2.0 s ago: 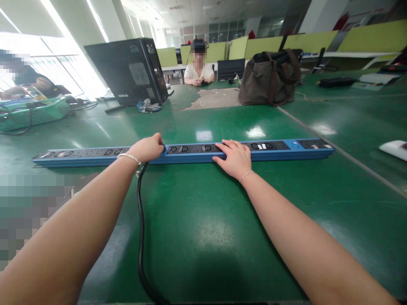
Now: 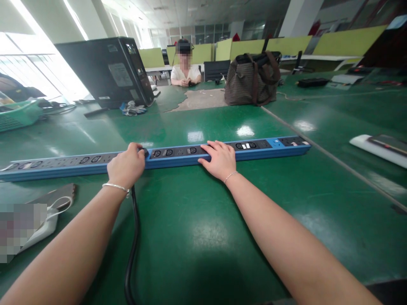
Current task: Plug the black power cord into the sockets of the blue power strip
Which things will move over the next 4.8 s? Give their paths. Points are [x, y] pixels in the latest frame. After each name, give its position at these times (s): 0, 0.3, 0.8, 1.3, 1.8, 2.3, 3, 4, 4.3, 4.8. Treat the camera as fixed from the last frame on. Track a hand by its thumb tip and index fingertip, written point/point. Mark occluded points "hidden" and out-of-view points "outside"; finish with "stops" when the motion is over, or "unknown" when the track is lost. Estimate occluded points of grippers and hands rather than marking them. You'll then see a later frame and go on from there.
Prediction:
black power cord with plug: [143, 152] [143, 152] [142, 152] [141, 152] [141, 152] [156, 150] [177, 147] [180, 150] [182, 151] [178, 151]

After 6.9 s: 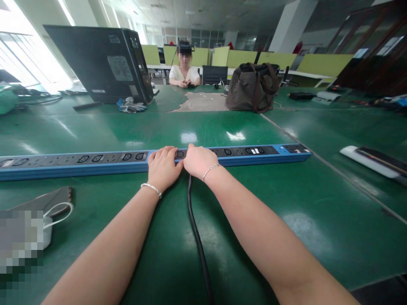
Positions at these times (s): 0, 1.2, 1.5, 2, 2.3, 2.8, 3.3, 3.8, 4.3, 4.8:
black power cord with plug: [189, 156] [191, 139] [245, 136] [241, 145] [241, 146] [242, 148] [239, 148] stops
right hand: [188, 158]/[188, 151] [194, 144]/[191, 126] [250, 138]/[246, 130] [245, 146]/[240, 146] [245, 145]/[243, 141] [247, 148]/[243, 145] [244, 151]/[242, 146] [243, 152]/[240, 146] stops

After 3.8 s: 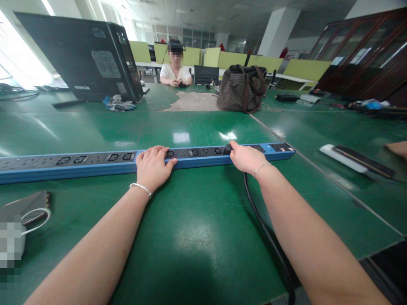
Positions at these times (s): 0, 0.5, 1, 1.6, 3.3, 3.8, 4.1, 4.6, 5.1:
black power cord with plug: [228, 149] [228, 149] [228, 149] [229, 149] [266, 142] [262, 145] stops
right hand: [232, 151]/[230, 145] [231, 152]/[230, 145] [234, 153]/[231, 147] [233, 153]/[232, 145] [269, 143]/[266, 136] [265, 146]/[261, 141] [262, 146]/[257, 142] [261, 146]/[256, 144] [261, 147]/[260, 143]

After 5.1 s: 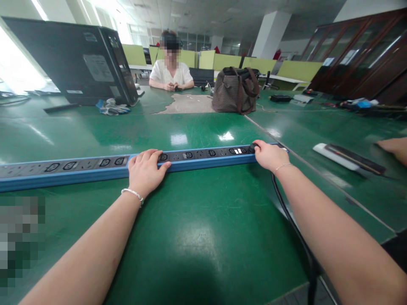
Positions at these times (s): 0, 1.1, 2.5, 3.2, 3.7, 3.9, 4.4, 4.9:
black power cord with plug: [253, 147] [271, 136] [262, 145] [264, 146] [263, 146] [263, 146] [285, 138] [259, 146]
right hand: [255, 148]/[254, 144] [275, 138]/[268, 132] [265, 146]/[261, 143] [266, 147]/[262, 143] [265, 147]/[263, 143] [265, 148]/[263, 143] [288, 138]/[284, 133] [261, 147]/[257, 142]

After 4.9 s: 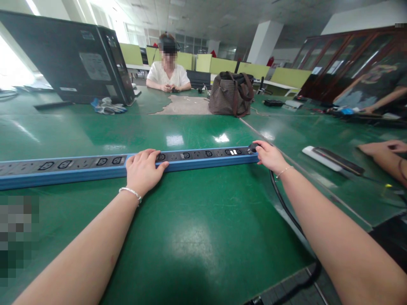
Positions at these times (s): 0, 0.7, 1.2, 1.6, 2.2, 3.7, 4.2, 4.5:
right hand: [256, 148]/[251, 144] [251, 148]/[248, 145] [249, 149]/[246, 147] [249, 149]/[247, 146] [247, 148]/[245, 146] [252, 151]/[250, 145] [252, 150]/[248, 145] [263, 142]/[258, 138]

